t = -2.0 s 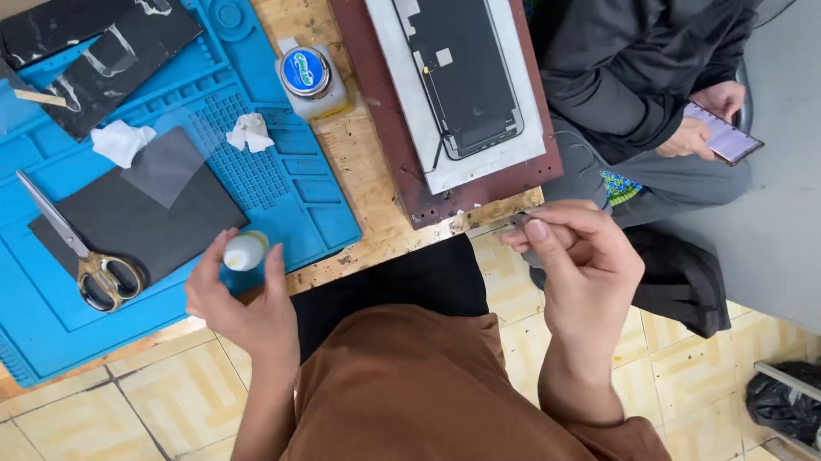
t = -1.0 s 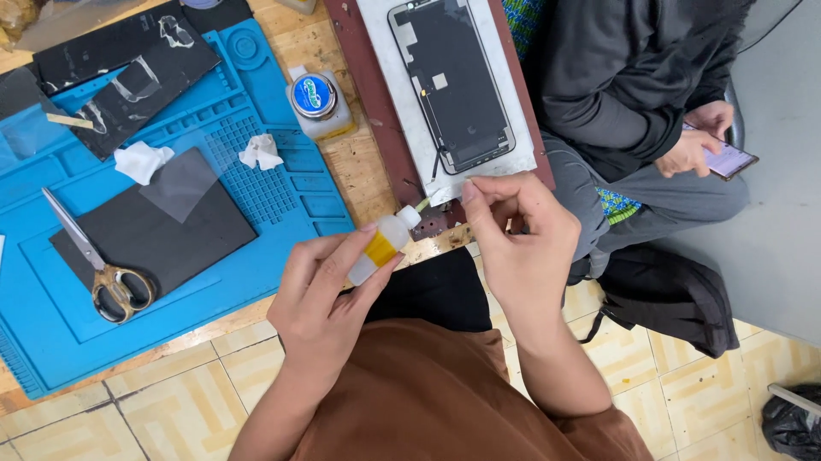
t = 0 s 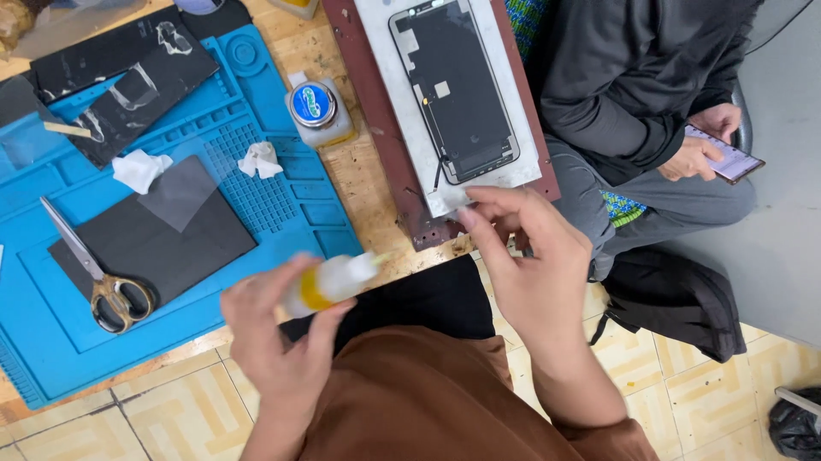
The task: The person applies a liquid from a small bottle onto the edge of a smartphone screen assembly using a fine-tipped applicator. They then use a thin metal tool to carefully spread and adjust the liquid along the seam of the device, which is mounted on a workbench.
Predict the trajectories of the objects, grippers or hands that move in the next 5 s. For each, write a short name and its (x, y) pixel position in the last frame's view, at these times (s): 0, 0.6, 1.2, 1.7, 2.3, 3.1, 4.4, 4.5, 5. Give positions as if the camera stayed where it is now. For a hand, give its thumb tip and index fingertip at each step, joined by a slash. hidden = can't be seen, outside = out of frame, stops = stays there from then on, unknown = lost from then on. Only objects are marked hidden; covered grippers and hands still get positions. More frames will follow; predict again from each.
small needle-tip squeeze bottle with yellow label: (323, 284) (246, 280) stops
small thin translucent pry blade: (453, 214) (498, 155) (471, 135) (471, 127) (463, 119) (457, 121) (459, 110) stops
left hand: (351, 298)/(302, 265) (266, 277)/(236, 271) (409, 281)/(368, 268) (440, 138)/(440, 129) (442, 145)/(444, 139) (441, 151)/(445, 140) (440, 146)/(445, 135) stops
right hand: (466, 212)/(469, 196) (511, 153)/(517, 150) (483, 129)/(487, 130) (483, 124)/(488, 121) (473, 111)/(479, 115) (467, 105)/(472, 117) (468, 89)/(478, 107) (467, 88)/(481, 108) (481, 82)/(484, 109)

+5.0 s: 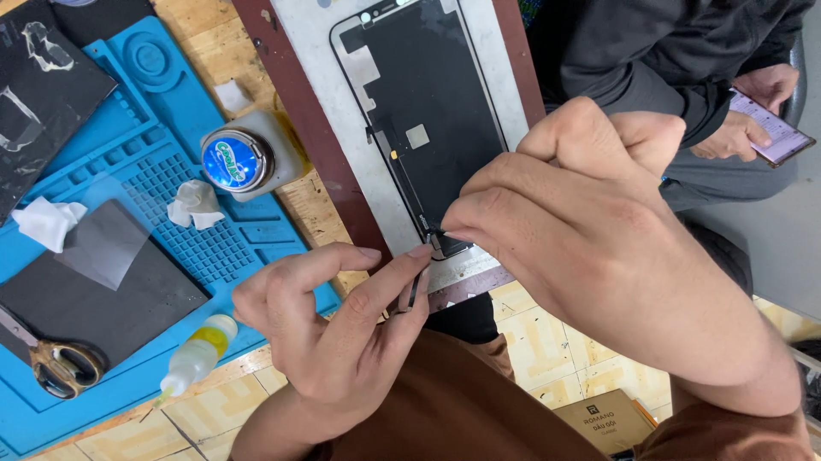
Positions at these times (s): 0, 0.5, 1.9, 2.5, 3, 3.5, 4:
right hand: (465, 191)/(470, 228) (484, 163)/(473, 218) (488, 165)/(479, 227) (527, 156)/(500, 235) (534, 163)/(510, 244) (515, 164)/(492, 238) (510, 173)/(482, 238)

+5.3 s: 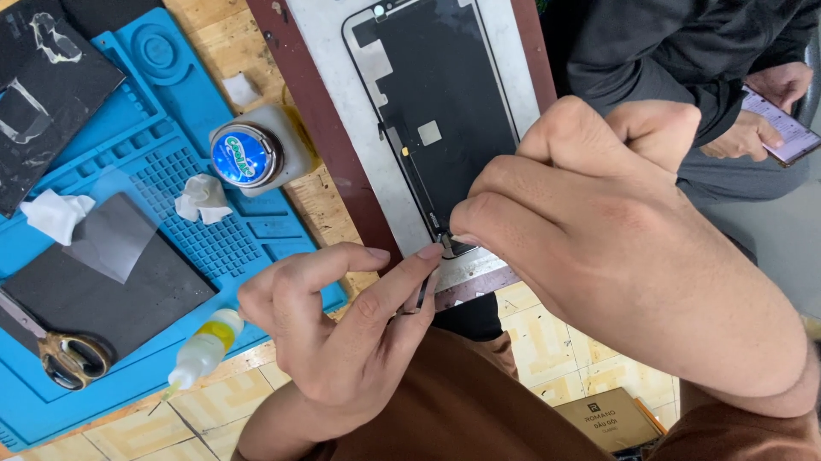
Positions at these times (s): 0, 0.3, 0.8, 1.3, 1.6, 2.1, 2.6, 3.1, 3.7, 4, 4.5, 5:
small needle-tip squeeze bottle with yellow label: (205, 348) (205, 348) (205, 348) (205, 348) (205, 348) (205, 348) (205, 348) (205, 348) (205, 348) (205, 348) (205, 348) outside
small thin translucent pry blade: (449, 239) (447, 238) (445, 241) (448, 243) (449, 245) (453, 244) (472, 236) outside outside outside outside (485, 383)
left hand: (421, 264)/(427, 247) (423, 261)/(429, 246) (430, 262)/(429, 253) (433, 267)/(436, 257) (433, 271)/(433, 256) (433, 270)/(436, 260) (433, 259)/(412, 234) outside outside outside outside (220, 374)/(178, 383)
right hand: (512, 161)/(497, 235) (500, 163)/(497, 235) (516, 157)/(496, 235) (502, 163)/(497, 235) (499, 171)/(504, 242) (511, 167)/(506, 244) (495, 212)/(503, 227) outside outside outside outside (501, 382)/(504, 405)

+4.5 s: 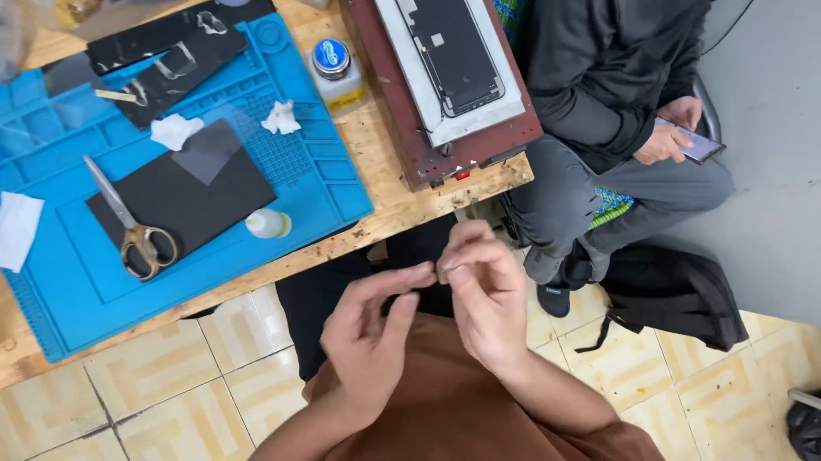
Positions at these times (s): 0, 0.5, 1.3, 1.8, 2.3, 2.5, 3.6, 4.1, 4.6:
small needle-tip squeeze bottle with yellow label: (268, 224) (276, 239) (393, 198) (393, 186) (394, 183) (391, 184) (303, 186) (313, 164) (313, 164)
small thin translucent pry blade: (440, 271) (484, 150) (453, 129) (447, 121) (439, 118) (438, 120) (481, 133) (476, 124) (475, 115)
left hand: (414, 292)/(414, 276) (302, 204)/(281, 192) (419, 178)/(395, 140) (417, 174)/(391, 139) (415, 182)/(392, 145) (413, 185)/(390, 150) (326, 191)/(288, 172) (428, 180)/(427, 177) (461, 134)/(461, 125)
right hand: (454, 267)/(451, 269) (493, 151)/(495, 155) (467, 126)/(457, 141) (471, 120)/(450, 133) (467, 112)/(446, 126) (472, 113)/(445, 130) (485, 142)/(488, 132) (485, 133)/(483, 123) (490, 128)/(484, 117)

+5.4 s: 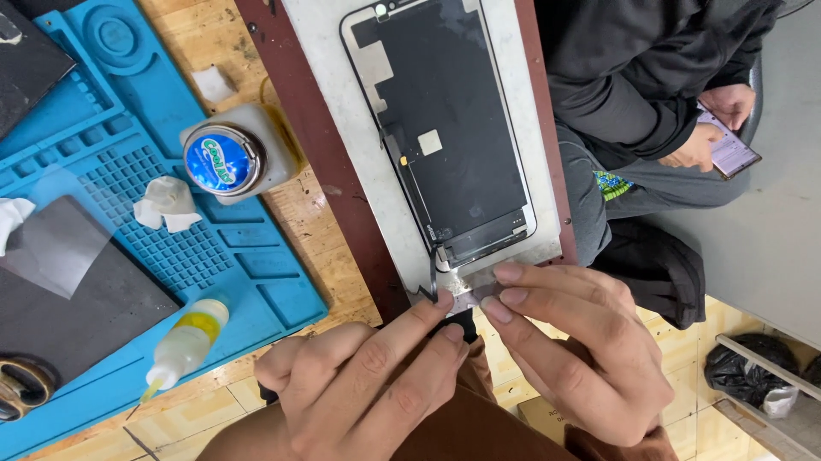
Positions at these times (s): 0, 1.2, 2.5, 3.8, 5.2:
small thin translucent pry blade: (480, 287) (464, 282) (452, 283) (450, 284) (449, 292)
left hand: (445, 334)/(457, 338) (439, 321)/(457, 329) (431, 320)/(454, 324) (434, 319)/(446, 329) (417, 322)/(442, 332)
right hand: (495, 305)/(499, 309) (493, 318)/(476, 301) (487, 322)/(466, 299) (474, 331)/(459, 300) (469, 333)/(454, 300)

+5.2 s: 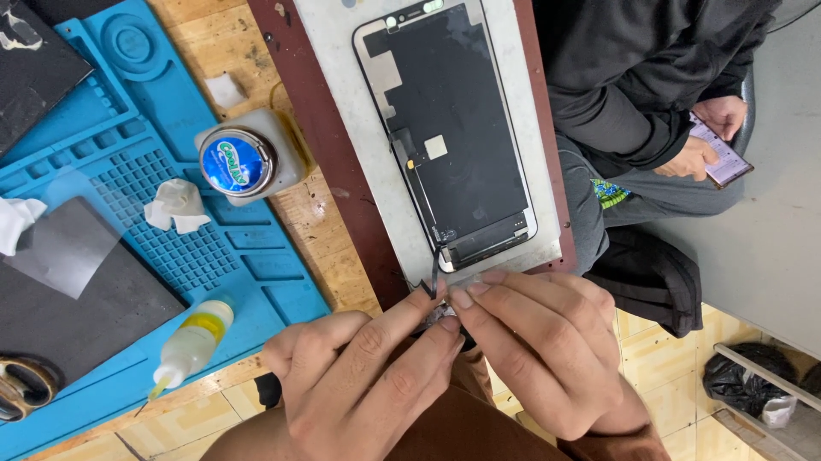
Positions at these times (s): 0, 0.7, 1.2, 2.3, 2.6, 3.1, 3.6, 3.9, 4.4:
small needle-tip squeeze bottle with yellow label: (194, 343) (194, 343) (194, 343) (194, 343) (194, 343) (194, 343) outside outside (380, 413)
small thin translucent pry blade: (458, 286) (463, 284) (458, 286) (457, 289) (457, 300) (470, 401) (543, 393) (524, 344) (498, 317)
left hand: (429, 313)/(451, 323) (429, 309)/(455, 318) (425, 312)/(448, 316) (426, 316)/(442, 314) (436, 340)/(431, 339) outside (299, 411)/(240, 412) (403, 410)/(362, 397) (407, 371)/(371, 348)
right hand: (477, 324)/(462, 294) (493, 334)/(459, 293) (503, 323)/(462, 293) (503, 334)/(458, 299) (491, 351)/(445, 310) (490, 396)/(499, 410) (544, 391)/(561, 420) (523, 352)/(538, 364) (502, 324)/(518, 336)

